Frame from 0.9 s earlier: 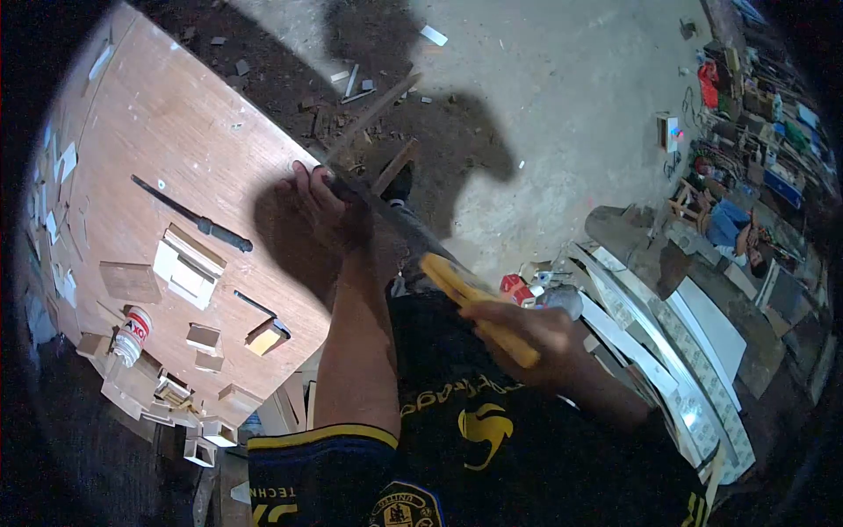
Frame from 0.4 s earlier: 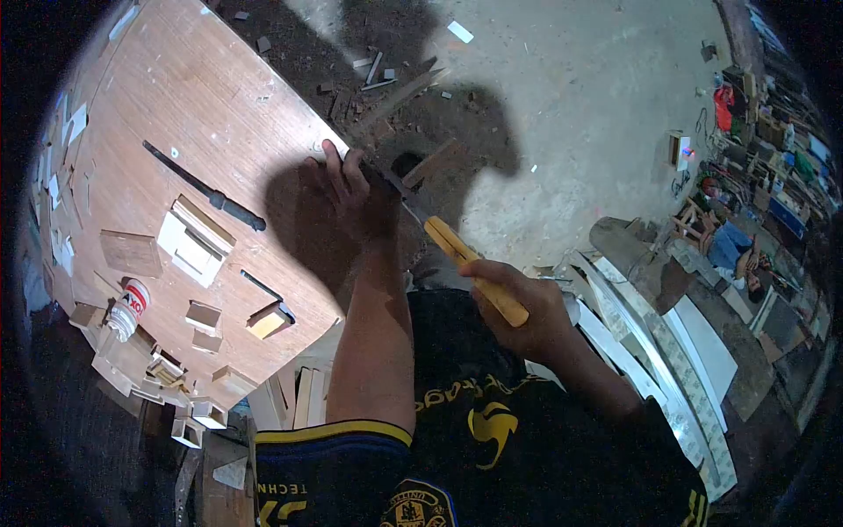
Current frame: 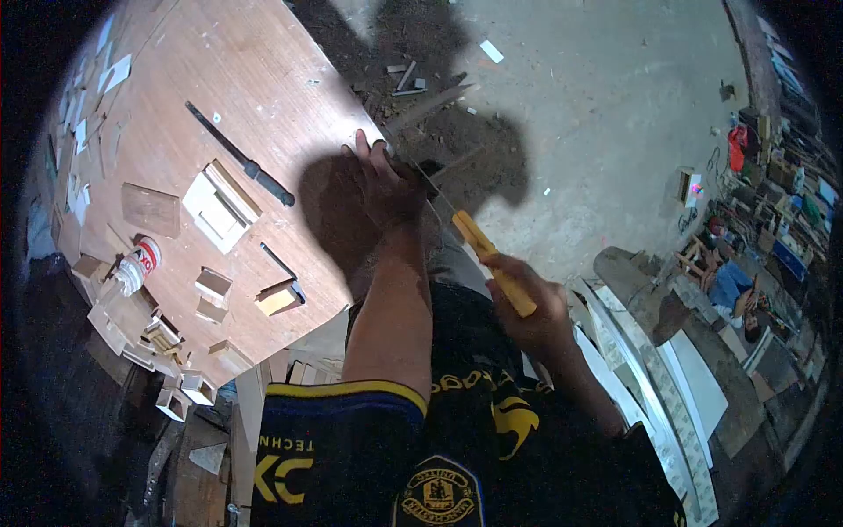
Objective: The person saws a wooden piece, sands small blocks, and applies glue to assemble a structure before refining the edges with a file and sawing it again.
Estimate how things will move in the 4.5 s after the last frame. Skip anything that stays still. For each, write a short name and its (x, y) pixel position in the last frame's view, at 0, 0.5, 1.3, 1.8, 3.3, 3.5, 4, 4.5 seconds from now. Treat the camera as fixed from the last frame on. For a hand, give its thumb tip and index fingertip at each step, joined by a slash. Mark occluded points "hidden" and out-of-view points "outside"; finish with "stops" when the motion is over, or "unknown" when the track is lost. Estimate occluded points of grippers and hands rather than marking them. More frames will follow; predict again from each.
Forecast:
hand saw with yellow handle: (461, 220) (492, 267) (486, 250) (479, 245) (467, 225) (472, 249) (492, 254) (508, 261)
left hand: (393, 156)/(381, 141) (398, 155)/(384, 141) (415, 142)/(386, 148) (417, 150)/(381, 142) (415, 152)/(386, 149) (421, 158)/(387, 148) (427, 156)/(391, 143) (411, 157)/(384, 146)
right hand: (494, 293)/(493, 267) (527, 357)/(527, 327) (518, 327)/(514, 300) (516, 334)/(512, 305) (489, 297)/(490, 267) (500, 334)/(503, 305) (519, 334)/(517, 302) (527, 352)/(529, 314)

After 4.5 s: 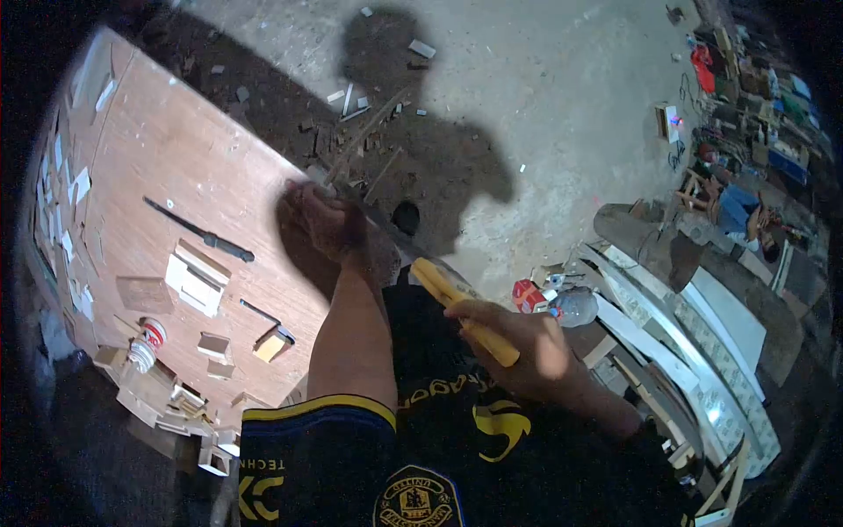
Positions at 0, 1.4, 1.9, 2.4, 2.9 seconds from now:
hand saw with yellow handle: (419, 266) (413, 263) (407, 266) (401, 254) (408, 264)
right hand: (470, 354)/(453, 316) (449, 338)/(436, 304) (445, 345)/(429, 310) (446, 341)/(427, 301) (445, 346)/(431, 313)

